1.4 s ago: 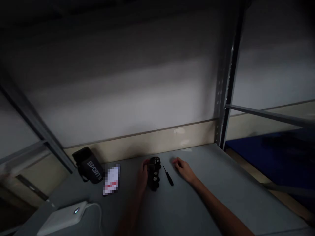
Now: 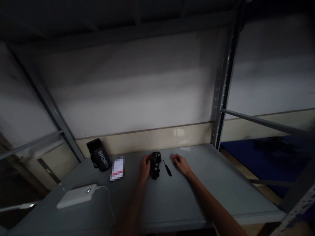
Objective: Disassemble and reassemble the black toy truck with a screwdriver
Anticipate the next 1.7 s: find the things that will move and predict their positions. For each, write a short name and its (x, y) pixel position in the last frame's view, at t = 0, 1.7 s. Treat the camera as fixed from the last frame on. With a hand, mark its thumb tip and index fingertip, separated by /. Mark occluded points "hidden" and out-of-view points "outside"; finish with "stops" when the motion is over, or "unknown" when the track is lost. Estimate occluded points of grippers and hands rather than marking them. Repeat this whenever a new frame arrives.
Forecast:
left hand: (152, 156)/(151, 154) (161, 163)/(158, 157)

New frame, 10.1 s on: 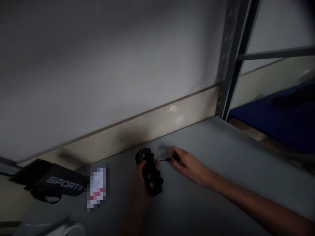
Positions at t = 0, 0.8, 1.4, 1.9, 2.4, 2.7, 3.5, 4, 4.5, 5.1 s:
right hand: (172, 160)/(169, 159) (170, 154)/(170, 160) (170, 159)/(169, 158) (171, 155)/(170, 157) (171, 156)/(170, 154) (171, 156)/(170, 156) (170, 159)/(169, 154) (171, 157)/(170, 158) (170, 160)/(170, 156) (171, 162)/(169, 158)

